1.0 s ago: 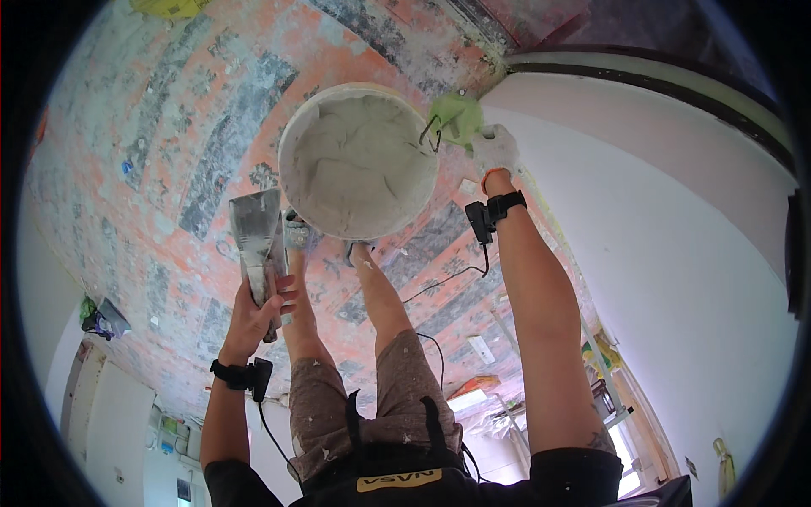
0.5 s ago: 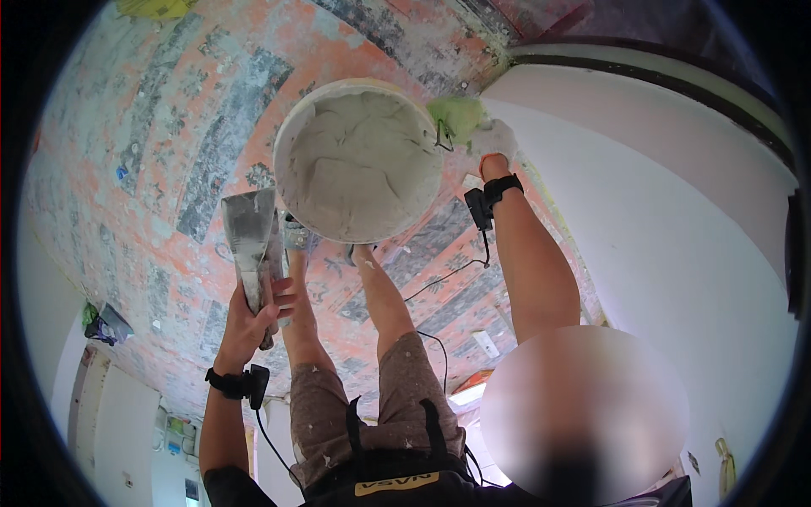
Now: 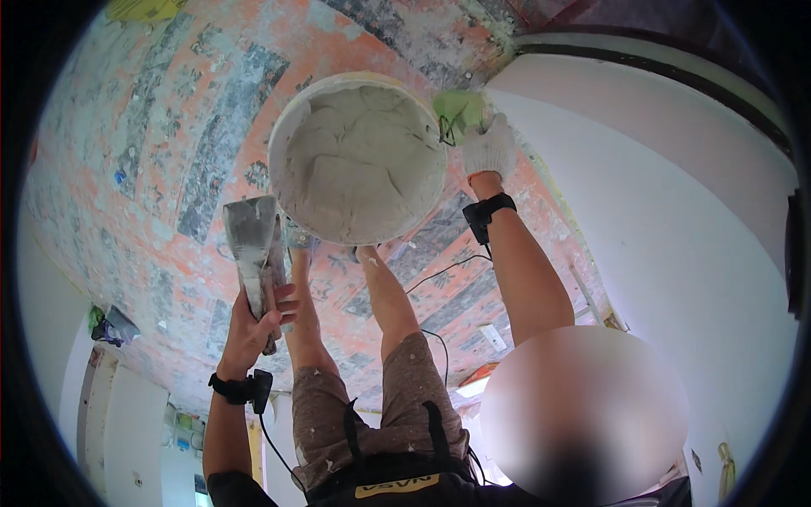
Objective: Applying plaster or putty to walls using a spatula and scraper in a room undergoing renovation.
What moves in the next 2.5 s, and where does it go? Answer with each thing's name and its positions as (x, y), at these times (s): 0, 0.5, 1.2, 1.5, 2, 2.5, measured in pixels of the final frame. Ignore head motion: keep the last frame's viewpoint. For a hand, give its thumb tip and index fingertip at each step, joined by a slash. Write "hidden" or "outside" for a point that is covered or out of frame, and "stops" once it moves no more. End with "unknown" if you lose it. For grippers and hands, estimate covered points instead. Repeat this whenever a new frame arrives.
metal putty scrapers: (257, 253) (265, 247) (261, 247) (259, 249) (248, 262) (266, 342)
left hand: (274, 310)/(271, 275) (286, 307)/(279, 274) (282, 305)/(277, 272) (278, 306)/(274, 274) (267, 322)/(265, 282) (298, 427)/(287, 372)
right hand: (474, 123)/(487, 109) (476, 113)/(487, 112) (453, 149)/(454, 138) (449, 145)/(453, 130) (434, 152)/(446, 130) (420, 357)/(412, 339)

